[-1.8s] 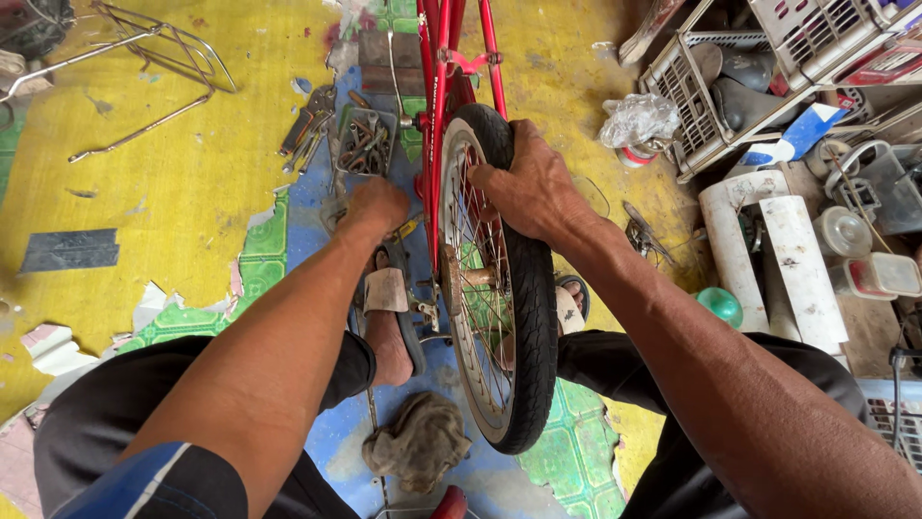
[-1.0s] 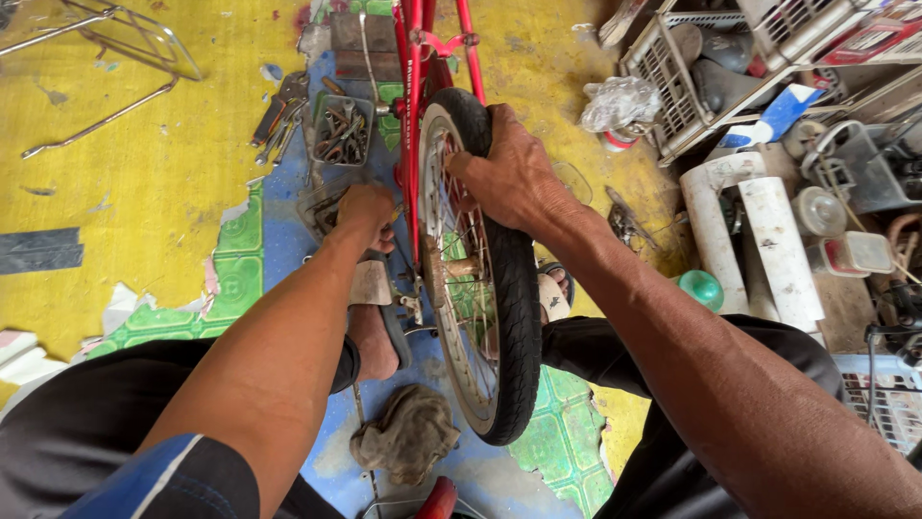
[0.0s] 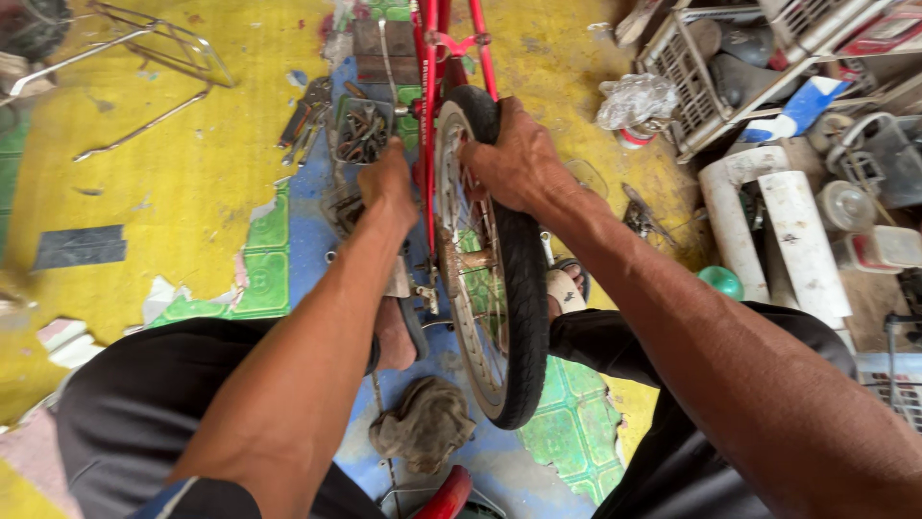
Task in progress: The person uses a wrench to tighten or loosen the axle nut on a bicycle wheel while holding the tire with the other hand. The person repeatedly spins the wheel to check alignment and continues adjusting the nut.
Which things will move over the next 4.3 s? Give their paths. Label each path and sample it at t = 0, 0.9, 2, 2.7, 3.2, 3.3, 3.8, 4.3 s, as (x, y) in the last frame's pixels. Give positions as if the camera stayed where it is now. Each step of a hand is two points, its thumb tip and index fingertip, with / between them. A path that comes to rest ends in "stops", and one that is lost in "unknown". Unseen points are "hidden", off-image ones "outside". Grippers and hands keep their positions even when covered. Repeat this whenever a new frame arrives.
dark metal ring wrench: hidden (394, 236) hidden (377, 290) (384, 239) (386, 239) (395, 234) hidden
left hand: (396, 135)/(405, 153) (411, 208)/(398, 233) (442, 305)/(444, 312) (416, 288)/(408, 301) (417, 259)/(415, 265) (417, 259)/(416, 266) (419, 253)/(417, 265) (416, 267)/(413, 271)

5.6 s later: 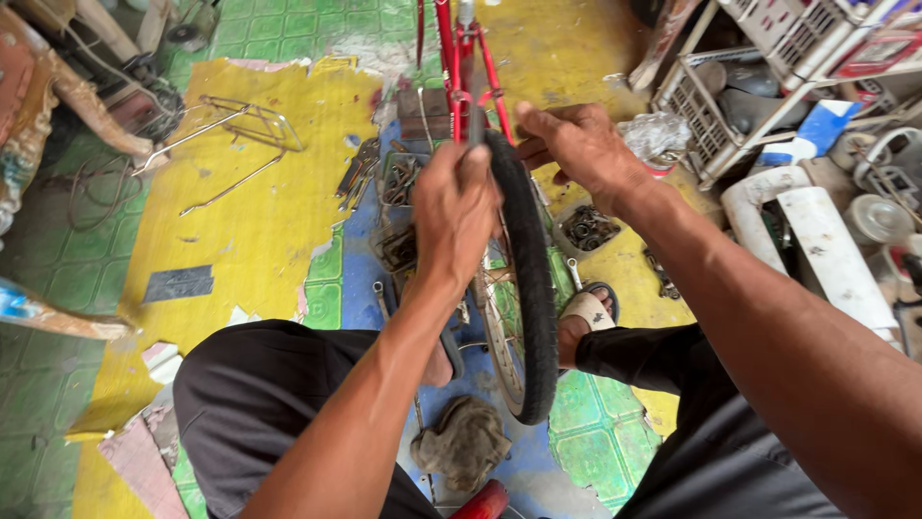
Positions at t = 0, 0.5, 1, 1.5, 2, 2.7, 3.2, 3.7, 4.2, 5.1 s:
dark metal ring wrench: (475, 115) (610, 191) (568, 275) (560, 274) (564, 269) (561, 270) (561, 258) (569, 253) (565, 229) (566, 238)
red bicycle with black-tired wheel: (501, 228) (516, 224) (514, 221) (515, 220) (511, 217) (504, 217) (505, 213) (509, 213) (508, 208) (501, 219)
left hand: (484, 156)/(487, 174) (560, 189)/(498, 149) (552, 200)/(485, 151) (554, 199)/(489, 150) (555, 191)/(488, 153) (541, 206)/(533, 216) (544, 215)/(537, 220) (548, 228)/(535, 222) (559, 256)/(530, 225) (559, 260)/(527, 234)
right hand: (524, 107)/(524, 135) (614, 212)/(608, 225) (571, 300)/(563, 298) (567, 284)/(562, 296) (575, 278)/(570, 274) (572, 278)/(589, 288) (566, 256)/(575, 260) (577, 188)/(579, 223) (561, 146)/(570, 191) (567, 224)/(583, 221)

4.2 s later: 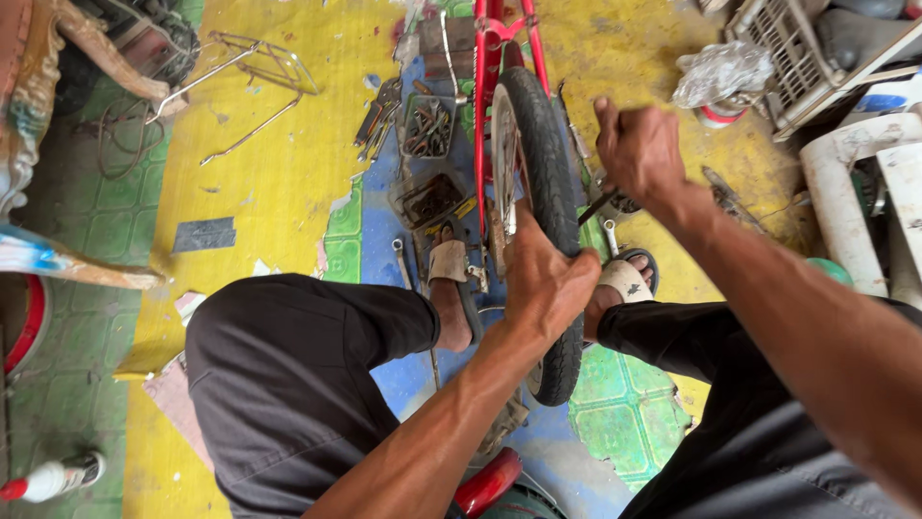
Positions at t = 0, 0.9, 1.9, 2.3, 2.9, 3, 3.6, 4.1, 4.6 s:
dark metal ring wrench: (596, 206) (599, 214) (622, 185) (628, 176) (613, 231) (611, 239) (600, 252) (600, 227) (593, 225)
red bicycle with black-tired wheel: (524, 185) (513, 199) (508, 204) (511, 203) (508, 219) (508, 220) (525, 238) (527, 210) (523, 197)
left hand: (583, 247)/(550, 205) (583, 254)/(545, 218) (588, 252)/(539, 226) (598, 230)/(513, 214) (577, 241)/(529, 231) (579, 243)/(533, 237) (592, 271)/(553, 258) (594, 273)/(567, 260) (582, 261)/(554, 232)
right hand: (599, 100)/(607, 158) (600, 197)/(621, 193) (651, 198)/(647, 218) (652, 214)/(636, 226) (621, 274)/(608, 285) (618, 277)/(606, 290) (601, 287)/(598, 317) (602, 287)/(595, 311) (592, 275)/(580, 294)

